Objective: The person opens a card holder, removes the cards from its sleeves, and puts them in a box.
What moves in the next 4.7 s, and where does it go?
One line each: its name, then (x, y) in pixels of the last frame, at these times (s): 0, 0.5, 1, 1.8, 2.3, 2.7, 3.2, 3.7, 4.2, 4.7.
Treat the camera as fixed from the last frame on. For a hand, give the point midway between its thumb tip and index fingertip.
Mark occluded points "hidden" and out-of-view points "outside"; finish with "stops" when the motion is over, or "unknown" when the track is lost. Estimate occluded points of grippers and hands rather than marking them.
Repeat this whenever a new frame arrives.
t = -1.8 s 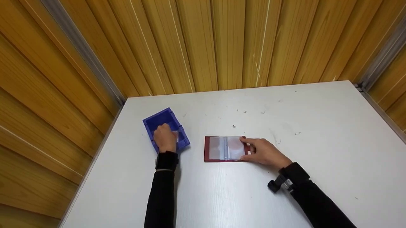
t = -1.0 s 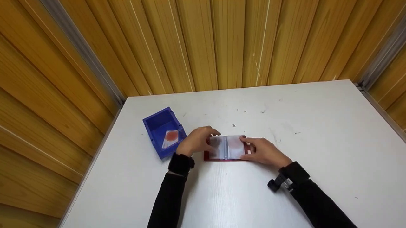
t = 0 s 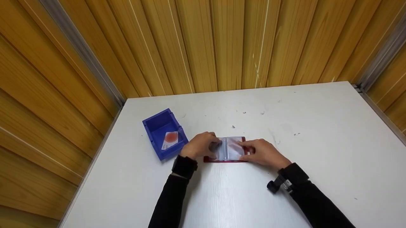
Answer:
left hand: (222, 153) (222, 152) (225, 137) (219, 152) (217, 154) (229, 146) (232, 145) (231, 143) (232, 141) (235, 147)
right hand: (242, 154) (244, 157) (233, 157) (242, 152) stops

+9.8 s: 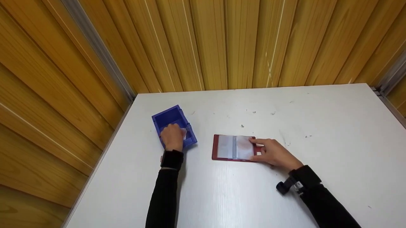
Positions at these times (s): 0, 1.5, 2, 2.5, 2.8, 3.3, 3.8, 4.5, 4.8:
left hand: (182, 133) (232, 150) (232, 147) (233, 132) (230, 137) (227, 148) (227, 149) (241, 141) (241, 142)
right hand: (253, 152) (252, 153) (253, 156) (243, 152) (243, 154) (252, 150) stops

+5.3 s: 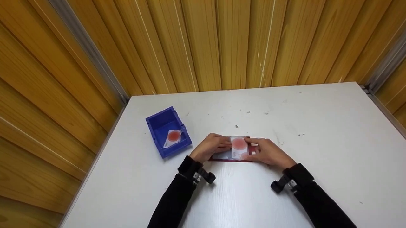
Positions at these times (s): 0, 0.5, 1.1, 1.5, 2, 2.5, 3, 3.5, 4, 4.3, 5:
white card with red circles: (239, 148) (240, 147) (240, 147) (241, 147) (236, 147) (223, 144) (216, 129) (195, 120) (166, 124) (170, 127) (176, 133)
left hand: (234, 142) (235, 141) (238, 145) (239, 145) (235, 145) (222, 142) (213, 128) (191, 120) (163, 124) (166, 129) (175, 131)

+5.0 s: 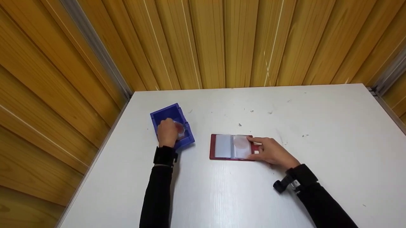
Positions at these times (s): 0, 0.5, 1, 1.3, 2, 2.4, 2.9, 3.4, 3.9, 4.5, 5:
left hand: (178, 128) (181, 130) (182, 129) (181, 128) (223, 132) (235, 151) (234, 150) (241, 135) (231, 145) (230, 146) (238, 142)

